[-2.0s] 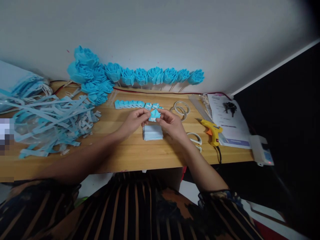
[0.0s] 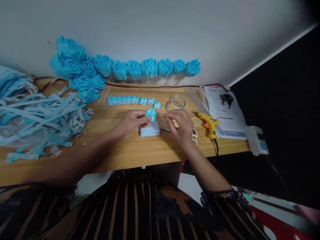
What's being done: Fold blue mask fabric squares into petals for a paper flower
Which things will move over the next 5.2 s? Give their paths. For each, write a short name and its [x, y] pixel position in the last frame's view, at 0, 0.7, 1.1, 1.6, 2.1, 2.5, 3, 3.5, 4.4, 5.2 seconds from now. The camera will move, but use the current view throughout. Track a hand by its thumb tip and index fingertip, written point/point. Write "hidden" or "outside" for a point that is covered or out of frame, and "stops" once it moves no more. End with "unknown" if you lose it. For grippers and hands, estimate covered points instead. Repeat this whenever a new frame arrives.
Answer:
folded blue fabric petal: [151, 114] [151, 115] [151, 116] [149, 113] [149, 112] [148, 108] [149, 112] [152, 114] [154, 103] [142, 116]
left hand: [152, 119]/[148, 124] [153, 120]/[148, 126] [153, 120]/[147, 126] [151, 116]/[146, 123] [151, 115]/[146, 119] [149, 112]/[145, 117] [151, 116]/[144, 120] [149, 116]/[146, 118] [137, 101]/[140, 101] [144, 117]/[145, 119]
right hand: [166, 117]/[162, 118] [159, 117]/[154, 117] [157, 117]/[152, 118] [160, 115]/[152, 110] [152, 112]/[148, 103] [149, 113]/[145, 100] [151, 107]/[147, 102] [154, 104]/[150, 100] [155, 108]/[154, 102] [155, 106]/[155, 103]

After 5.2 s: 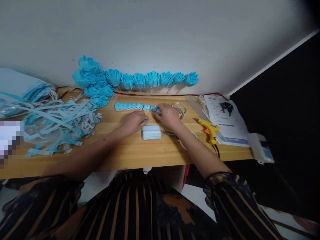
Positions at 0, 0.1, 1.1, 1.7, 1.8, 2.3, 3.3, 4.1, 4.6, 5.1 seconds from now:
folded blue fabric petal: [145, 121] [145, 121] [135, 118] [135, 117] [136, 116] stops
folded blue fabric petal: [154, 107] [154, 107] [153, 107] [154, 112] [154, 113] [155, 117] [155, 117] [154, 115] [157, 111] [151, 108]
folded blue fabric petal: [158, 111] [158, 112] [144, 122] stops
left hand: [147, 122]/[148, 124] [146, 122]/[147, 125] [133, 115]/[134, 118] [132, 118]/[134, 120] [132, 118]/[134, 120] [133, 120]/[136, 121] [131, 120]/[134, 121] [123, 116]/[132, 116] [125, 116]/[132, 116] [129, 119]/[136, 119]
right hand: [157, 113]/[158, 110] [158, 112]/[157, 109] [158, 108]/[153, 105] [147, 110]/[144, 105] [146, 110]/[143, 105] [154, 104]/[150, 99] [160, 109]/[153, 107] [158, 119]/[156, 116] [159, 106]/[159, 106] [147, 121]/[147, 121]

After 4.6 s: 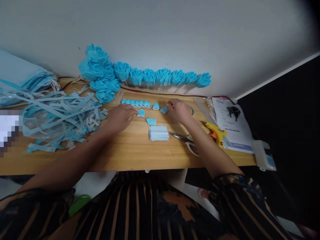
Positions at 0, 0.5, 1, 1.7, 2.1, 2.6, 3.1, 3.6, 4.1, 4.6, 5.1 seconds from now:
folded blue fabric petal: [151, 121] [152, 122] [170, 113] [165, 112] [165, 112] [165, 112] [165, 112] [165, 112] [165, 112] [161, 109] [164, 110]
row of nested blue petals: [137, 103] [137, 103] [137, 103] [137, 102] [133, 102] [143, 97] [139, 97] [140, 96] [139, 98] [140, 99] [135, 99]
left hand: [131, 114]/[138, 114] [135, 117]/[142, 117] [136, 118]/[142, 118] [126, 106]/[131, 105] [125, 107]/[127, 110] [121, 103]/[126, 103] [125, 95]/[126, 96] [128, 97]/[127, 96] [126, 95]/[127, 90] [125, 96]/[125, 98] [125, 98]/[126, 99]
right hand: [167, 106]/[166, 105] [154, 120]/[153, 120] [174, 109]/[172, 108] [159, 104]/[158, 100] [146, 104]/[143, 103] [160, 98]/[155, 96] [156, 98]/[149, 98] [152, 101]/[148, 90] [165, 107]/[162, 101] [162, 107]/[156, 104] [139, 104]/[135, 91]

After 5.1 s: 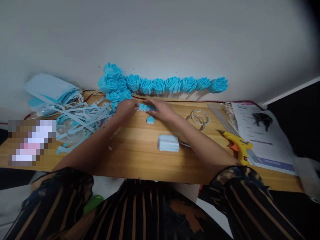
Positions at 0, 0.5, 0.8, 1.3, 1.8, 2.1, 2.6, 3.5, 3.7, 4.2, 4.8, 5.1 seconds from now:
row of nested blue petals: [145, 107] [139, 106] [141, 105] [147, 109] [147, 109] [147, 109] [139, 107] [141, 120] [140, 117] [140, 107] [143, 104] [143, 104]
left hand: [136, 106]/[137, 108] [134, 107]/[135, 110] [135, 107]/[137, 108] [148, 127]/[149, 127] [158, 121]/[160, 119] [165, 112]/[164, 113] [156, 109]/[159, 107] [137, 119]/[142, 107] [136, 117]/[138, 104] [134, 114]/[139, 102] [131, 116]/[135, 113] [130, 108]/[130, 108]
right hand: [149, 112]/[145, 99] [140, 109]/[135, 98] [136, 108]/[132, 95] [179, 112]/[173, 106] [174, 122]/[174, 109] [174, 120]/[173, 108] [172, 118]/[170, 105] [168, 130]/[163, 120] [151, 116]/[149, 109] [151, 106]/[148, 99] [159, 103]/[156, 102] [159, 103]/[156, 100]

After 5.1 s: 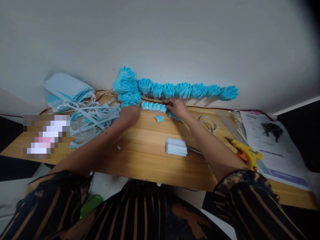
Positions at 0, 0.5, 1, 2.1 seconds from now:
row of nested blue petals: [154, 107] [157, 107] [162, 108] [162, 107]
left hand: [140, 110]/[139, 110] [146, 106]/[147, 105] [160, 105]/[163, 105] [159, 104]/[162, 104]
right hand: [167, 107]/[164, 104] [167, 107]/[164, 103] [166, 107]/[164, 104] [170, 113]/[163, 113]

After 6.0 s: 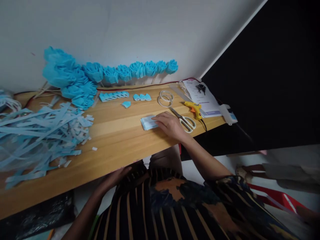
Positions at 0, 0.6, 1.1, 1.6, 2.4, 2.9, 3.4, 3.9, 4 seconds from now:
left hand: [136, 169]/[140, 163] [123, 184]/[132, 171] [103, 147]/[106, 137] [99, 130]/[100, 124] [148, 119]/[152, 115] [144, 118]/[148, 111] [145, 117]/[144, 120] [147, 116]/[146, 119] [147, 112]/[146, 115]
right hand: [156, 121]/[151, 120] [150, 127]/[146, 123] [150, 127]/[146, 123] [150, 129]/[146, 125] [151, 126]/[153, 128] [153, 125]/[153, 127] [154, 122]/[154, 124] [153, 116]/[152, 115] [152, 114]/[152, 114]

